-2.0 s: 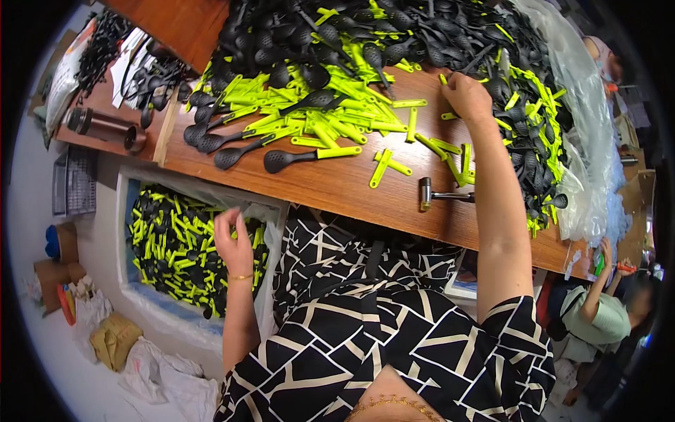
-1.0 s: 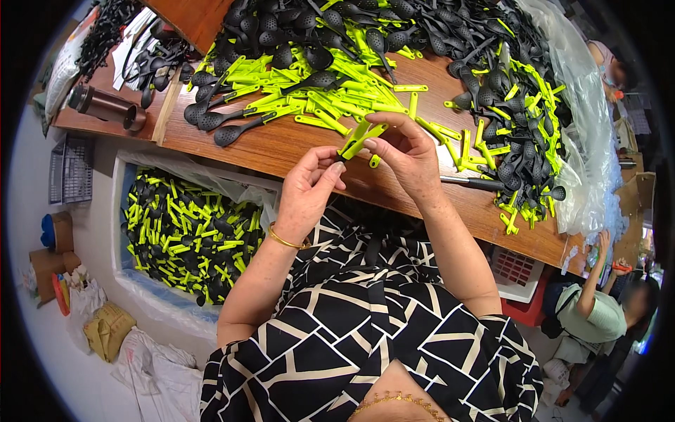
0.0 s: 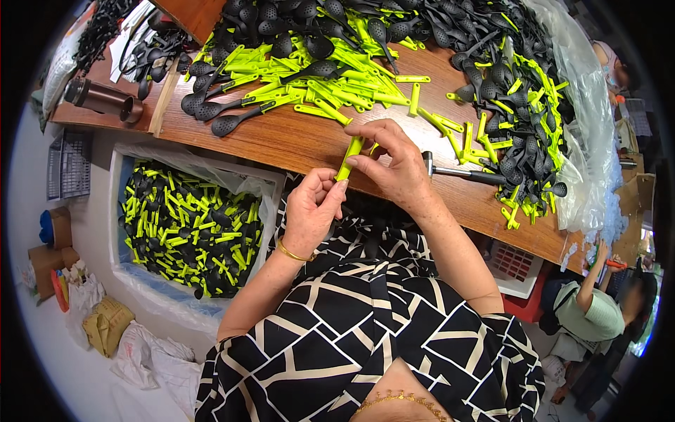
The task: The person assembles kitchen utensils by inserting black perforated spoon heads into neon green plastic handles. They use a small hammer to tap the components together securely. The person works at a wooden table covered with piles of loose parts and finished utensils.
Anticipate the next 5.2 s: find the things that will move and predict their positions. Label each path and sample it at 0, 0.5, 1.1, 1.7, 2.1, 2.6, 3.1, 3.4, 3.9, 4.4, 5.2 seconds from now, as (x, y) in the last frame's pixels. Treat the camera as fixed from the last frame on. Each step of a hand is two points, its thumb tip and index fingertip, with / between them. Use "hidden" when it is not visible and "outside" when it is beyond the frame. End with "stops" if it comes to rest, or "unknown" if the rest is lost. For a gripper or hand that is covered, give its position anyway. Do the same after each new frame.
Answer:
small hammer with black grip: (456, 173) (454, 172) (364, 164) (473, 178) (470, 176) (470, 176) (470, 176) (470, 176) (470, 176) (468, 174) (404, 179)
black perforated spoon with green handle: (340, 181) (322, 185) (326, 186) (240, 239) hidden hidden hidden hidden hidden hidden hidden
green handle cover: (350, 158) (323, 159) (324, 161) (231, 235) hidden hidden hidden hidden hidden hidden hidden
black perforated spoon with green handle: (256, 111) (256, 111) (256, 111) (256, 111) (256, 111) (253, 112) (285, 133) (331, 157) (338, 171) (314, 184) (302, 189)
green handle cover: (412, 79) (412, 79) (412, 79) (412, 79) (412, 79) (409, 73) (368, 132) (348, 142) (358, 152) (315, 158) (303, 163)
left hand: (343, 184)/(340, 179) (324, 181)/(336, 189) (328, 190)/(336, 191) (249, 243)/(242, 236) (220, 180)/(222, 170) (268, 117)/(265, 103) (301, 137)/(297, 130) (341, 166)/(336, 156) (343, 175)/(347, 173) (317, 179)/(325, 193) (307, 184)/(315, 185)
right hand: (352, 163)/(349, 132) (462, 180)/(462, 164) (383, 172)/(365, 159) (481, 160)/(482, 156) (475, 103)/(466, 93) (416, 80)/(417, 73) (370, 140)/(372, 131) (354, 149)/(354, 139) (355, 165)/(353, 130) (474, 182)/(477, 172) (411, 189)/(402, 174)

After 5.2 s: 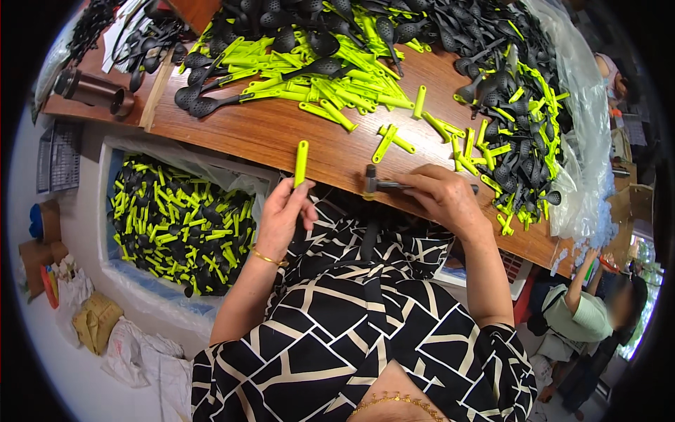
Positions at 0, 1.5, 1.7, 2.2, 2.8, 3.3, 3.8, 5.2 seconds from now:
small hammer with black grip: (406, 186) (457, 184) stops
black perforated spoon with green handle: (236, 99) (300, 142) (345, 161) (356, 172) (306, 127) (312, 113) stops
green handle half: (384, 143) (382, 150) (373, 136) (371, 148) (424, 111) (424, 106) (444, 122) (369, 174)
black perforated spoon head: (388, 38) (388, 38) (388, 38) (388, 38) (388, 38) (387, 59) (402, 120) (353, 180)
left hand: (304, 185)/(312, 185) (309, 147)/(307, 134) (347, 170)/(349, 154) (356, 174)/(360, 164) (301, 133)/(307, 119) (388, 52)/(399, 52) (404, 124)/(409, 113) (362, 182)/(359, 171)
right hand: (411, 193)/(402, 178) (375, 158)/(384, 137) (365, 142)/(374, 120) (363, 154)/(375, 131) (415, 115)/(418, 104) (425, 111)/(429, 109) (446, 129)/(449, 116) (378, 177)/(379, 169)

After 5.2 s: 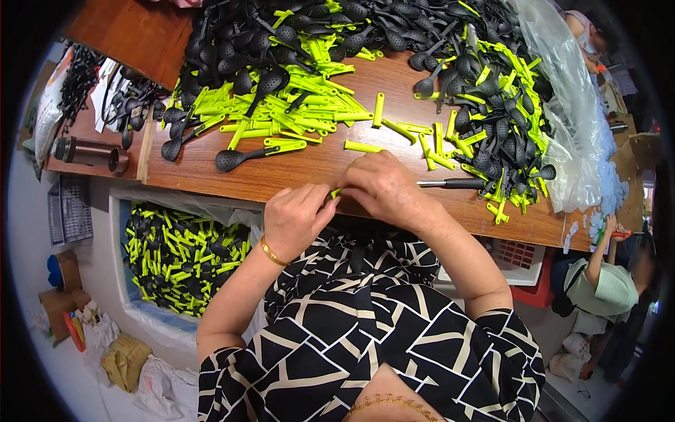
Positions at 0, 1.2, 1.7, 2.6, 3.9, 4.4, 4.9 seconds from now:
small hammer with black grip: (435, 184) (349, 199) (400, 186) (409, 185) stops
green handle half: (342, 191) (316, 186) (315, 196) stops
black perforated spoon head: (322, 200) (310, 245) stops
green handle cover: hidden hidden hidden (455, 78) (455, 78) (455, 78) (423, 92)
left hand: (334, 200)/(328, 191) (318, 215)/(325, 217) (312, 220)/(313, 218) stops
right hand: (349, 193)/(348, 185) (367, 204)/(341, 192) (412, 180)/(408, 171) (491, 85)/(489, 78) (436, 97)/(437, 85) (489, 72)/(494, 60) (432, 95)/(426, 88)

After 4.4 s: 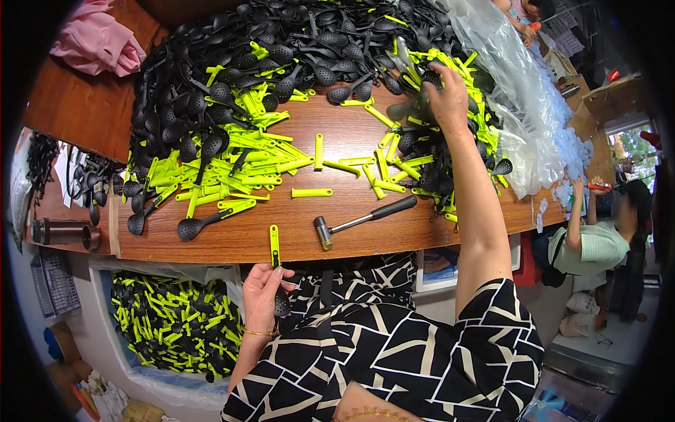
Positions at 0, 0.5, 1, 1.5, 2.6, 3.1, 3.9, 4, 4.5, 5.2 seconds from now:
small hammer with black grip: (361, 219) (361, 219) (361, 219) (361, 219) (317, 239) (379, 205) (373, 210) stops
green handle half: (274, 246) (275, 242) (275, 248) (282, 256) (275, 238) (210, 288) hidden hidden hidden hidden
black perforated spoon head: (281, 295) (281, 295) (293, 305) (291, 306) (292, 292) (223, 324) hidden hidden hidden hidden
green handle cover: (380, 116) (348, 135) (246, 276) (255, 280) (250, 260) (206, 289) hidden hidden hidden hidden
green handle half: (311, 192) (311, 192) (311, 192) (311, 192) (311, 192) (311, 192) (308, 203) (309, 203) (317, 186) (316, 179)
black perforated spoon head: (344, 92) (344, 92) (344, 92) (344, 92) (344, 92) (344, 92) (347, 90) (350, 86) (334, 108) (288, 205)
left hand: (279, 268)/(278, 266) (281, 267)/(280, 264) (288, 274)/(287, 259) (286, 270)/(289, 267) (285, 262)/(295, 260) (217, 303)/(219, 300) (344, 101)/(339, 90) (359, 92)/(352, 83) (338, 117)/(342, 104) (299, 204)/(302, 187)
right hand: (424, 82)/(427, 69) (371, 120)/(364, 114) (284, 252)/(271, 230) (285, 256)/(267, 238) (328, 242)/(303, 238) (371, 193)/(374, 186) (307, 205)/(305, 199) (309, 207)/(307, 199) (319, 189)/(312, 180) (315, 187)/(308, 174)

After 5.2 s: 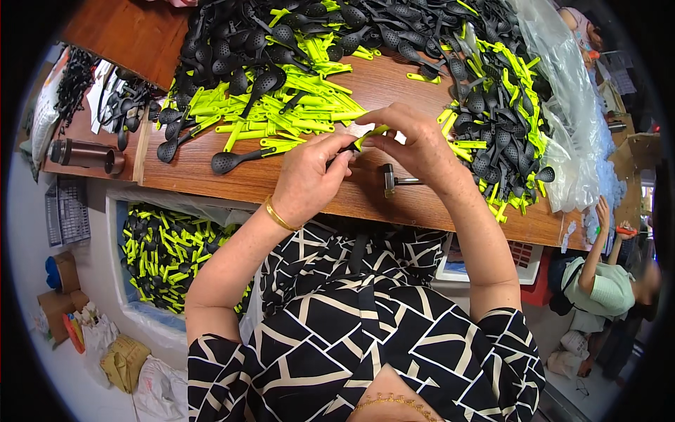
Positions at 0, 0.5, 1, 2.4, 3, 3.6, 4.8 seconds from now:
small hammer with black grip: (416, 181) (416, 181) (416, 181) (416, 181) (416, 181) (416, 181) (369, 194)
green handle half: (373, 133) (335, 213) (317, 199) (316, 195) (321, 200) (317, 205) (315, 193)
black perforated spoon head: (337, 155) (320, 239) (312, 256) (312, 252) (310, 254) (311, 256) (315, 252)
green handle cover: hidden hidden hidden (363, 96) (328, 181) (320, 204) (317, 190)
left hand: (349, 156)/(354, 141) (329, 226)/(337, 215) (317, 229)/(314, 217) (317, 224)/(315, 218) (318, 227)/(316, 216) (320, 222)/(322, 216) (322, 217)/(331, 220)
right hand: (369, 143)/(365, 128) (353, 215)/(339, 206) (375, 83)/(369, 76) (378, 94)/(369, 92) (339, 179)/(327, 174) (326, 216)/(315, 208) (363, 202)/(335, 193)

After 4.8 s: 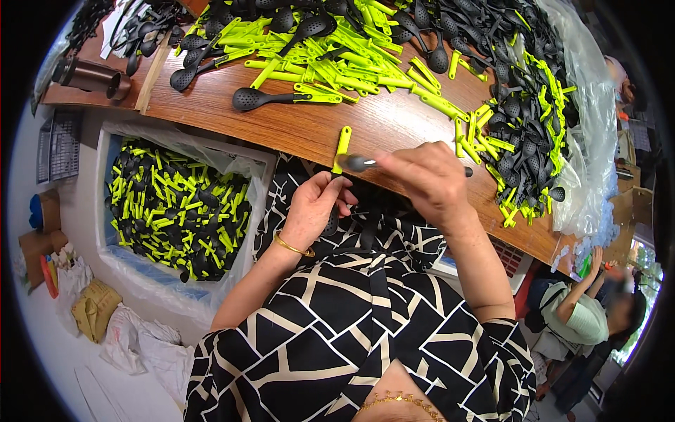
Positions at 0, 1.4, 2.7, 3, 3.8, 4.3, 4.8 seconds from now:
small hammer with black grip: (399, 165) (450, 177) stops
green handle half: (474, 70) (482, 78) (487, 72) (473, 76) (397, 151) (390, 134) (390, 139)
black perforated spoon head: (438, 56) (438, 56) (447, 45) (441, 71) (373, 149) (347, 135) (334, 132)
green handle half: (425, 72) (425, 72) (425, 72) (425, 72) (425, 72) (420, 67) (451, 70)
black perforated spoon head: hidden (421, 25) (421, 25) (421, 25) (421, 25) (421, 25) (420, 43)
left hand: (341, 179)/(349, 184) (251, 144)/(255, 132) (447, 55)/(448, 45) (447, 78)/(455, 69) (388, 154)/(395, 148) (376, 135)/(379, 126) (414, 41)/(425, 42)
right hand: (394, 171)/(371, 154) (490, 88)/(489, 74) (488, 74)/(488, 65) (478, 80)/(479, 72) (417, 149)/(414, 143) (419, 73)/(421, 67) (450, 78)/(448, 67)

